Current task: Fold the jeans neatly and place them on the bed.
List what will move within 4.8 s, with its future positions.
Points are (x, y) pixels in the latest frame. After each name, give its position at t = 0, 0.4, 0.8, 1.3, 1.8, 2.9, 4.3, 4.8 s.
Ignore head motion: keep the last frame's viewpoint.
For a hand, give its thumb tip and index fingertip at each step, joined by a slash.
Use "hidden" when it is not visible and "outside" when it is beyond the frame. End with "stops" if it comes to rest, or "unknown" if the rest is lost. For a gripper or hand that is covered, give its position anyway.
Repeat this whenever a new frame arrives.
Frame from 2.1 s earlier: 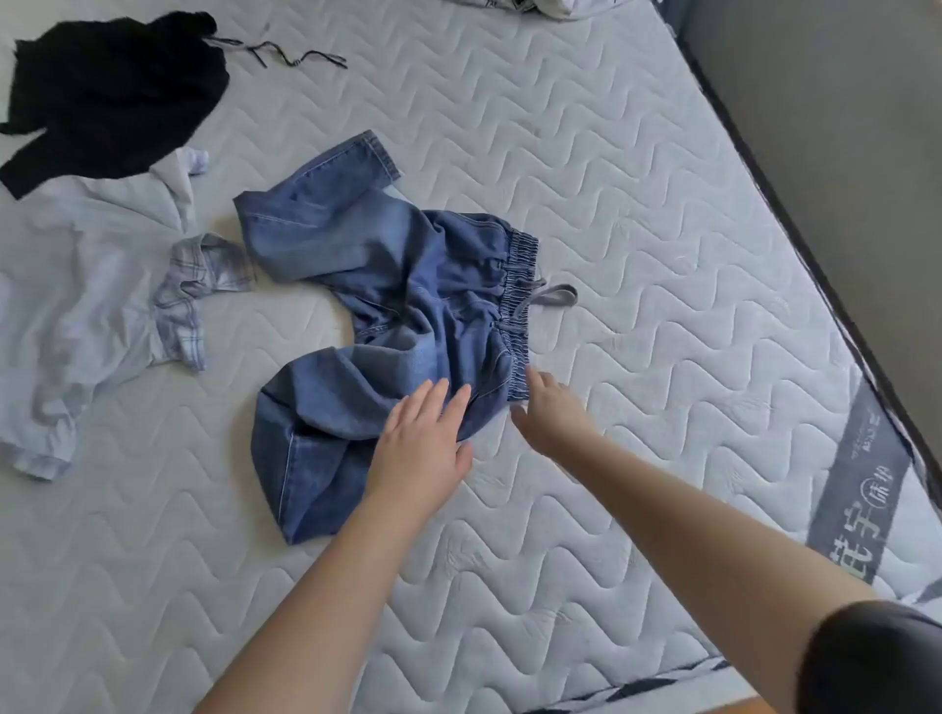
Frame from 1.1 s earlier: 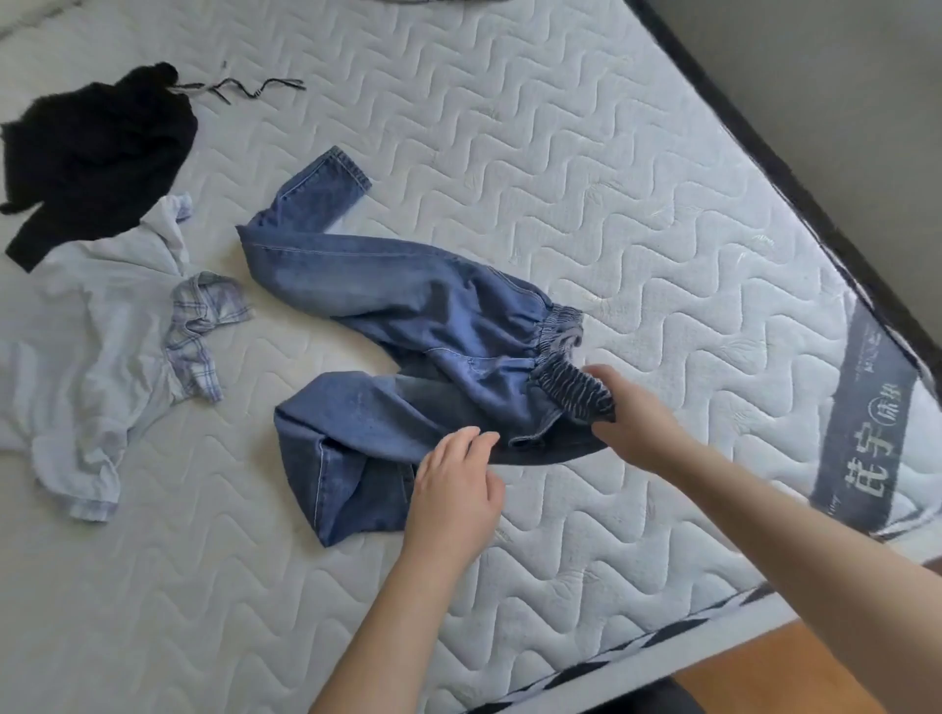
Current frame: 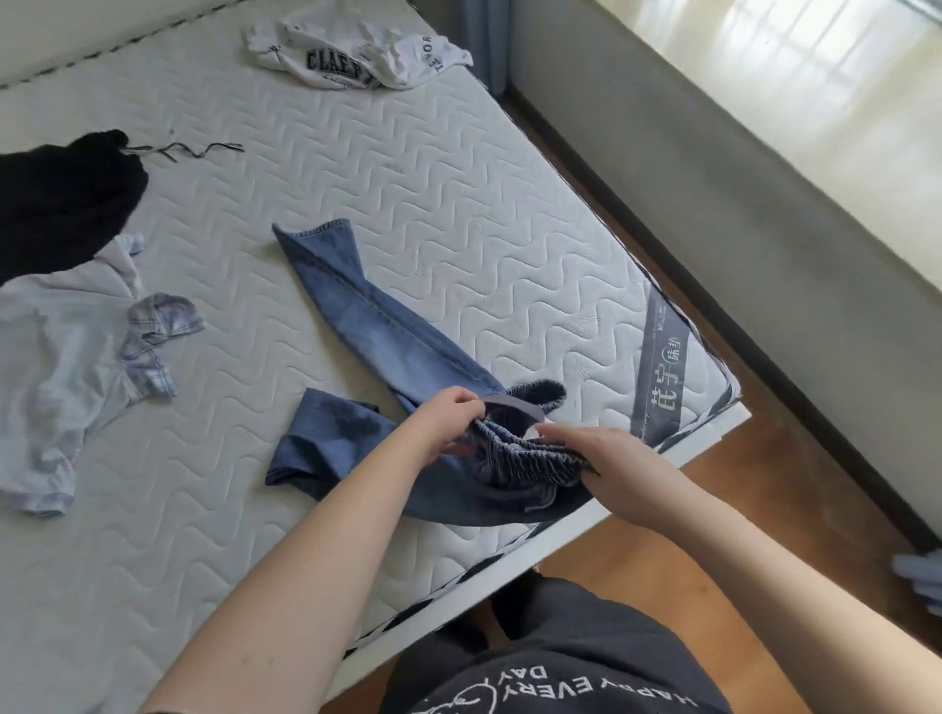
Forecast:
blue jeans: (471, 464) (404, 508) (354, 536) (334, 497) (348, 486) (325, 497) (187, 257) outside
left hand: (480, 412)/(485, 409) (393, 420)/(398, 416) (362, 427)/(375, 419) (375, 542)/(409, 522) (364, 547)/(428, 536) (325, 399)/(329, 391) outside unknown
right hand: (595, 461)/(533, 425) (547, 477)/(535, 462) (500, 458)/(506, 457) (496, 426)/(492, 411) (488, 431)/(479, 407) (500, 409)/(480, 379) outside unknown

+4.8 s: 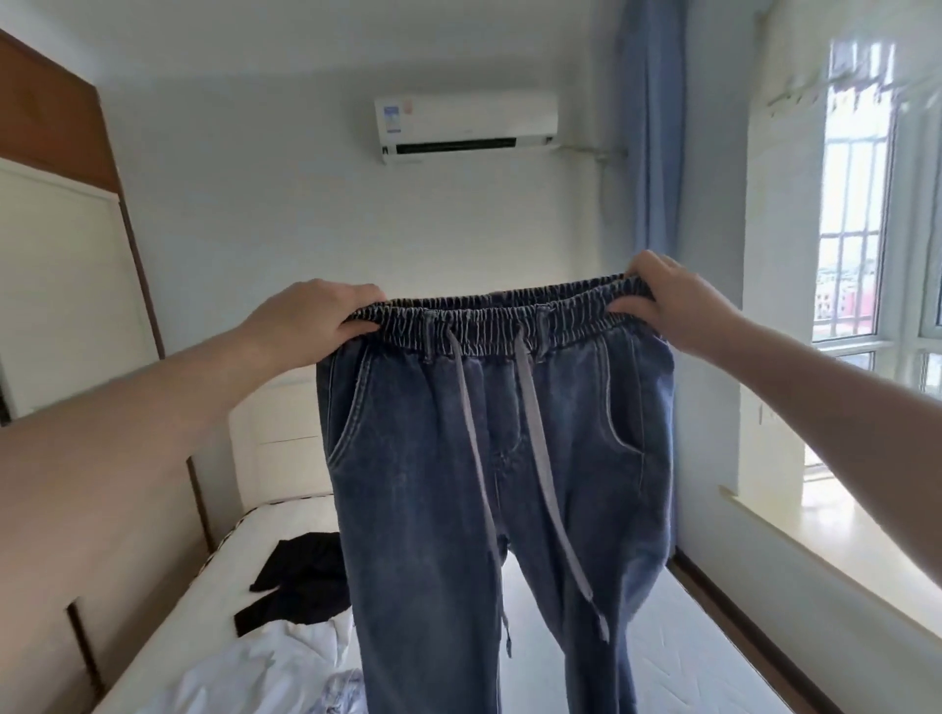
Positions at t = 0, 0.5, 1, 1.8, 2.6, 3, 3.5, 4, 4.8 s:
blue jeans: (508, 515) (488, 528) (510, 548) (504, 555) (501, 574) (508, 581) (487, 594) (505, 618) outside
left hand: (376, 322)/(379, 312) (350, 319)/(375, 314) (346, 368)/(370, 370) (372, 401)/(395, 392) (454, 403)/(443, 420) (493, 425)/(445, 401) (416, 457)/(432, 414) (421, 482)/(446, 415) (515, 560)/(511, 503)
right hand: (605, 305)/(630, 288) (606, 303)/(625, 316) (600, 321)/(581, 363) (606, 357)/(577, 392) (495, 427)/(481, 410) (534, 443)/(470, 431) (515, 441)/(524, 399) (527, 473)/(526, 449) (575, 534)/(559, 522)

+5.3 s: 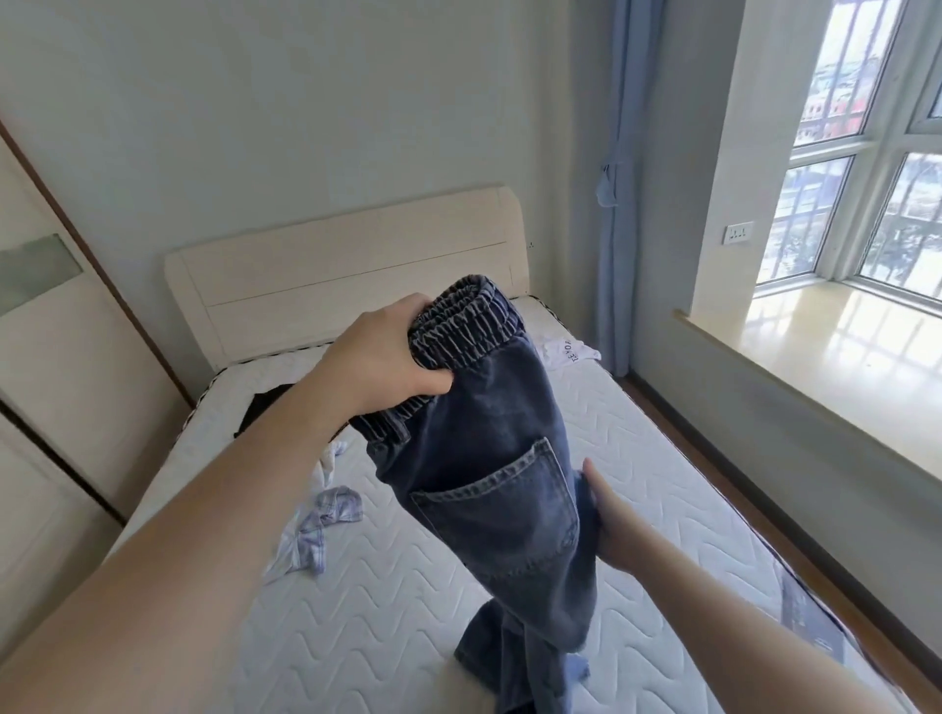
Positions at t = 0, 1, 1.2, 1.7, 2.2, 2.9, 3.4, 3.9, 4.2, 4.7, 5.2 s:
blue jeans: (515, 537) (684, 504) (656, 616) outside outside outside outside outside outside outside outside
left hand: (450, 378)/(448, 329) (473, 524)/(463, 508) (478, 647)/(470, 628) outside outside outside outside/(423, 707) (521, 705)/(524, 678) (532, 706)/(548, 677) (532, 684)/(528, 660) (433, 704)/(450, 695)
right hand: (576, 461)/(542, 488) (690, 393)/(684, 396) (655, 523)/(665, 532) (556, 637)/(566, 635) (403, 678)/(404, 667) (390, 702)/(390, 683) outside (665, 697)/(667, 677) (654, 700)/(674, 678) (576, 688)/(568, 658) outside

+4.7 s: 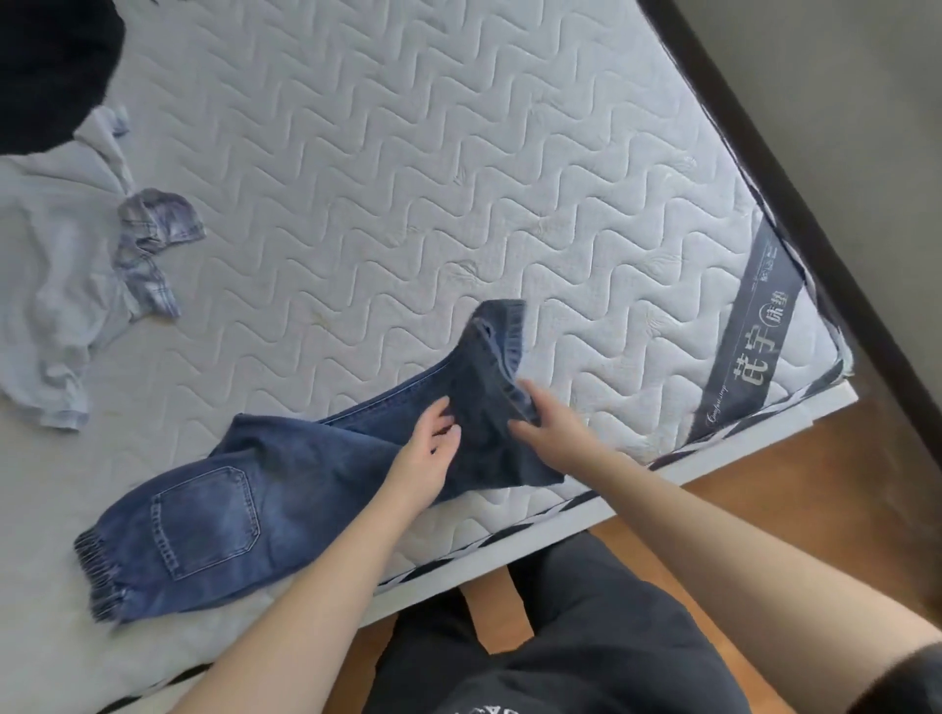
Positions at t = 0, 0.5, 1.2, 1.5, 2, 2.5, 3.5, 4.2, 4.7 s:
blue jeans: (346, 471) (287, 501) (262, 520) (235, 581) (360, 521) (434, 481) (501, 450) (508, 454) (449, 475)
left hand: (459, 430)/(453, 400) (330, 499)/(353, 481) (102, 552)/(81, 509) (243, 493)/(238, 443) (465, 480)/(482, 421) (580, 342)/(563, 329) (612, 302)/(614, 300) (611, 338)/(619, 298) (499, 406)/(501, 375)
right hand: (512, 425)/(502, 392) (319, 546)/(332, 532) (315, 539)/(276, 518) (311, 563)/(264, 559) (502, 559)/(473, 534) (623, 516)/(619, 484) (708, 445)/(699, 445) (712, 444)/(710, 423) (621, 453)/(619, 432)

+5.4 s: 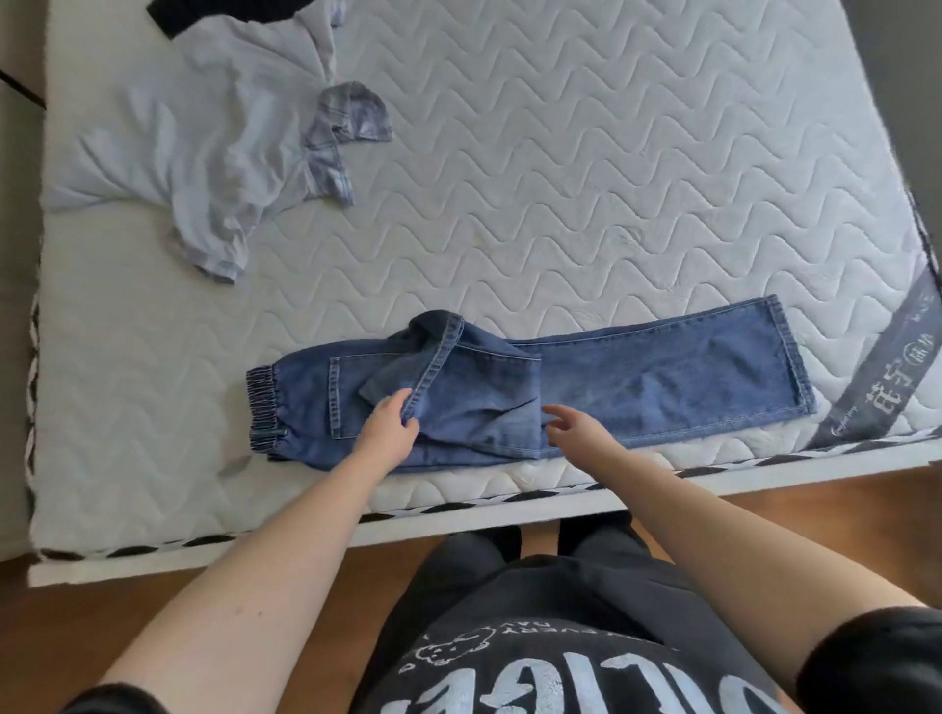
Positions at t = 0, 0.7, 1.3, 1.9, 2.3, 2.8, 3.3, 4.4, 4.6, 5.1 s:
blue jeans: (515, 397) (470, 413) (473, 421) (598, 431) (682, 397) (687, 392) (660, 399) (546, 392) stops
left hand: (413, 416)/(408, 387) (344, 412)/(348, 384) (472, 371)/(474, 372) (735, 326)/(722, 328) (825, 296)/(822, 297) (795, 298)/(802, 299) (771, 325)/(739, 305) (634, 347)/(630, 318) (570, 367)/(564, 336) (468, 360)/(456, 331)
right hand: (552, 425)/(542, 407) (417, 334)/(421, 324) (488, 424)/(501, 409) (812, 422)/(833, 460) (892, 416)/(888, 407) (848, 405)/(839, 404) (787, 396)/(799, 399) (717, 381)/(710, 355) (647, 373)/(636, 348) (533, 354)/(532, 326)

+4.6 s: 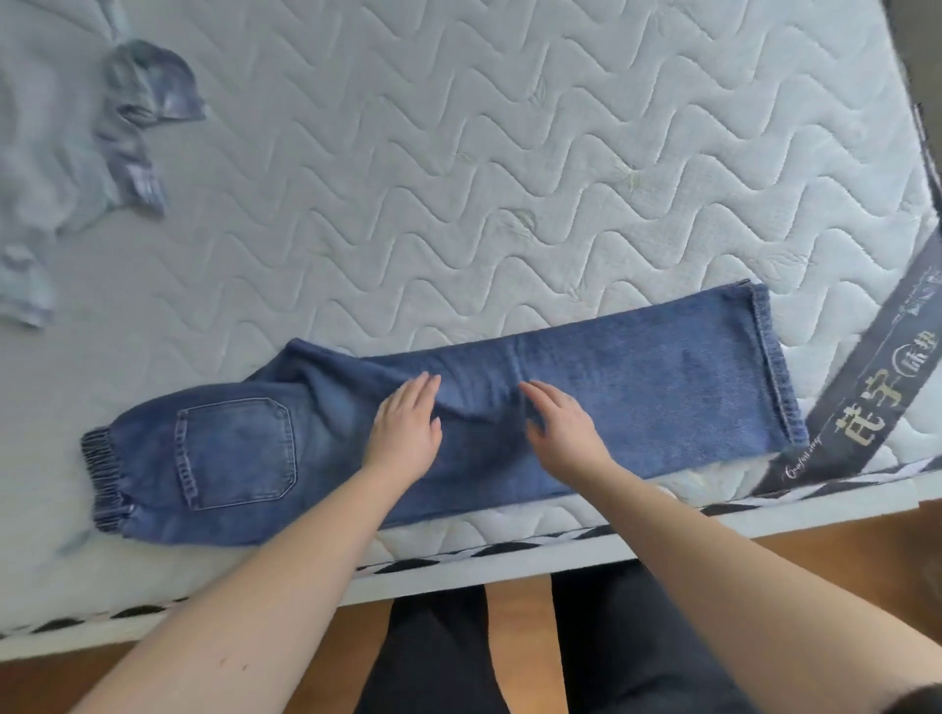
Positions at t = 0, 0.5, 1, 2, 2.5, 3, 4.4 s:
blue jeans: (449, 434) (449, 434) (397, 445) (376, 444) (378, 451) (410, 436) (429, 439)
left hand: (435, 415)/(430, 371) (306, 413)/(293, 375) (256, 388)/(244, 377) (178, 405)/(177, 381) (202, 401)/(208, 388) (285, 388)/(283, 361) (318, 422)/(277, 401)
right hand: (531, 419)/(523, 381) (389, 399)/(391, 360) (297, 353)/(313, 330) (300, 342)/(313, 331) (300, 379)/(291, 372) (336, 446)/(311, 417) (482, 419)/(500, 371)

